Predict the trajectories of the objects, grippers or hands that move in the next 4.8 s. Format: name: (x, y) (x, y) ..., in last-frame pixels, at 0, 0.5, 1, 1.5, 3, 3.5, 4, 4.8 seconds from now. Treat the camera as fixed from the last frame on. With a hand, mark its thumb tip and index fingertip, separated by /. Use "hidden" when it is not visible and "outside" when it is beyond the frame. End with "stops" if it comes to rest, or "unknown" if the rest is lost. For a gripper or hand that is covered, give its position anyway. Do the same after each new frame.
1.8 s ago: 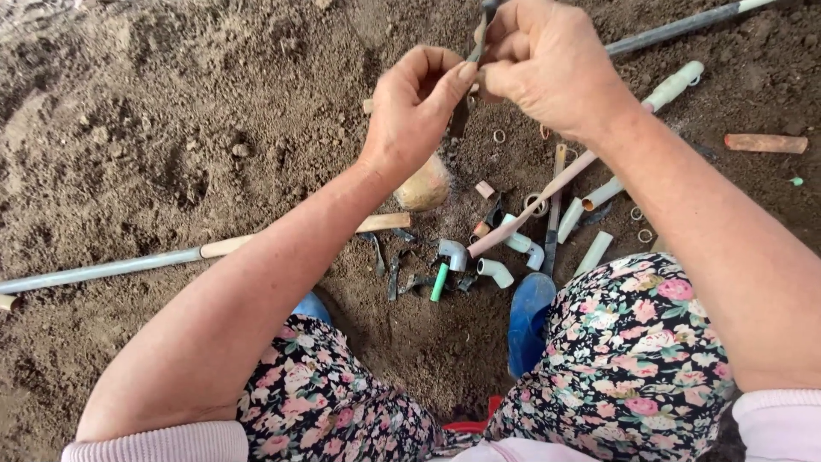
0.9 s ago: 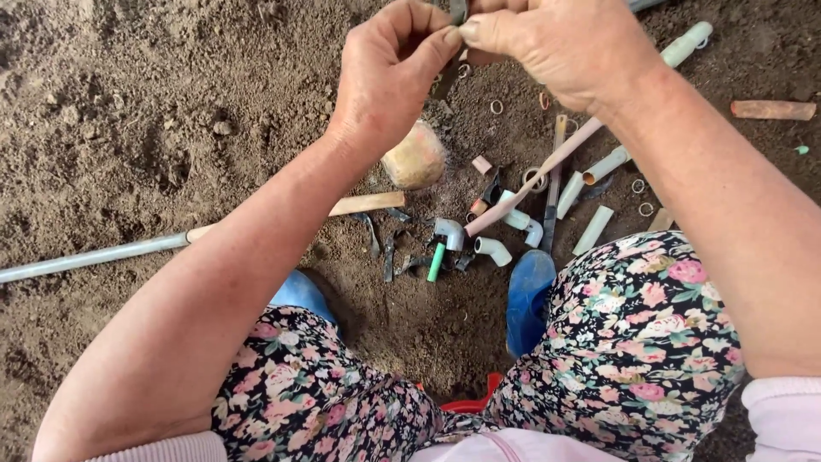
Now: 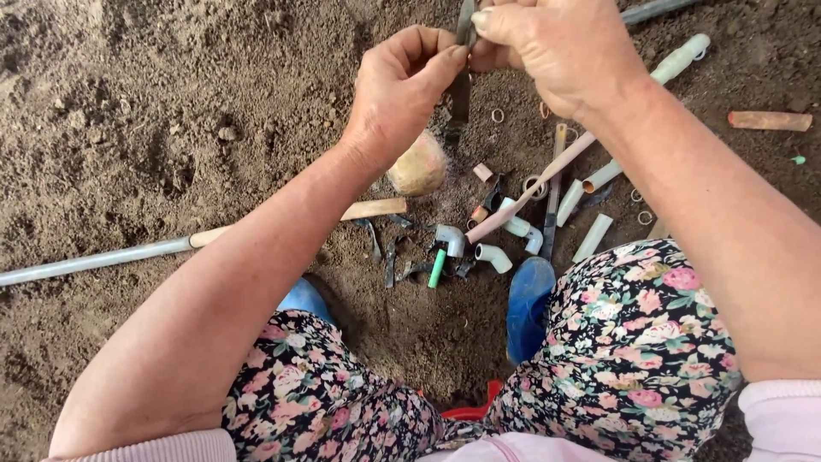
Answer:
dark rubber strip: (462, 71) (457, 83) (452, 77) (459, 90) (457, 92) (447, 110) (418, 186) (398, 241)
long tan hose joined to gray pipe: (198, 240) (198, 240) (198, 240) (198, 240) (198, 240) (198, 240) (198, 240) (218, 240)
left hand: (457, 56)/(459, 64) (453, 54)/(451, 69) (444, 48)/(445, 64) (457, 64)/(448, 67) (449, 76)/(444, 84) (441, 82)/(459, 96) (403, 94)/(398, 91) (375, 216)/(386, 231)
right hand: (470, 29)/(471, 21) (463, 49)/(463, 44) (463, 56)/(455, 25) (455, 54)/(457, 45) (467, 72)/(459, 50) unknown

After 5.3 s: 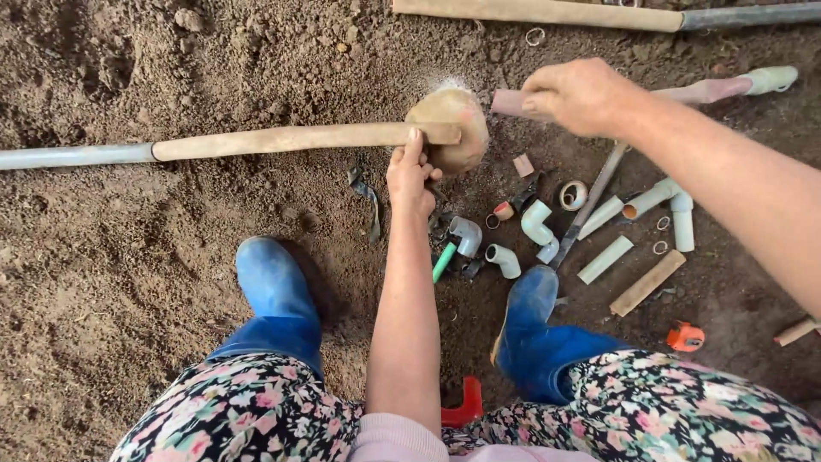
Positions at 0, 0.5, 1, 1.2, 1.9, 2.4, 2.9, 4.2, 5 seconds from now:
dark rubber strip: hidden hidden hidden hidden (395, 198) hidden hidden (469, 195) (468, 198)
long tan hose joined to gray pipe: (180, 149) (177, 152) (169, 153) (171, 154) (194, 150) (206, 148) (187, 149) (236, 158) (236, 158)
pink hose with pale green end: (661, 98) (616, 118) (606, 123) (625, 122) (649, 122) (735, 135) (623, 142) (599, 164) (585, 162)
short pale gray PVC pipe: (599, 217) (599, 217) (599, 217) (599, 217) (599, 217) (599, 217) (599, 217) (599, 217) (522, 191)
left hand: (415, 132)/(421, 139) (413, 131)/(411, 146) (409, 130)/(408, 144) (403, 139)/(402, 152) (361, 132)/(364, 149) (385, 135)/(392, 142) (373, 145)/(388, 162) (482, 173)/(477, 173) (547, 222)/(531, 178)
right hand: (525, 111)/(521, 111) (481, 139)/(480, 133) (492, 154)/(487, 131) (509, 168)/(507, 146) (550, 149)/(547, 148) (664, 151)/(666, 136) (519, 160)/(514, 154) (605, 187)/(616, 211) (536, 186)/(533, 176)

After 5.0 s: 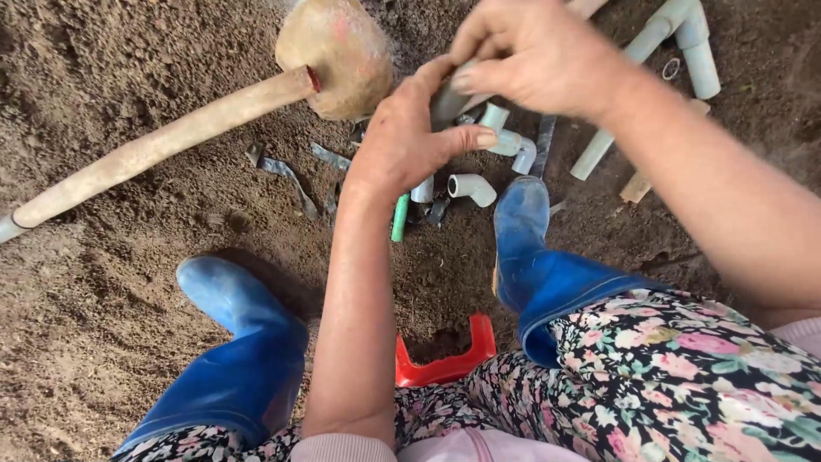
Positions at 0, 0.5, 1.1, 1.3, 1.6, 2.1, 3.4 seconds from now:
short pale gray PVC pipe: (452, 96) (371, 104) (369, 99) (369, 93) (367, 89) (355, 97) (372, 99)
short flat tan hose piece: (648, 173) (648, 173) (648, 173) (648, 173) (648, 173) (648, 173) (610, 69)
left hand: (487, 130)/(458, 74) (400, 100)/(383, 83) (398, 90)/(378, 80) (398, 87)/(379, 80) (397, 82)/(381, 76) (384, 88)/(365, 79) (399, 95)/(382, 81)
right hand: (467, 84)/(461, 71) (462, 109)/(452, 97) (521, 163)/(535, 144) (515, 164)/(527, 144) (446, 199)/(447, 203) (525, 118)/(530, 120) (590, 87)/(604, 64)

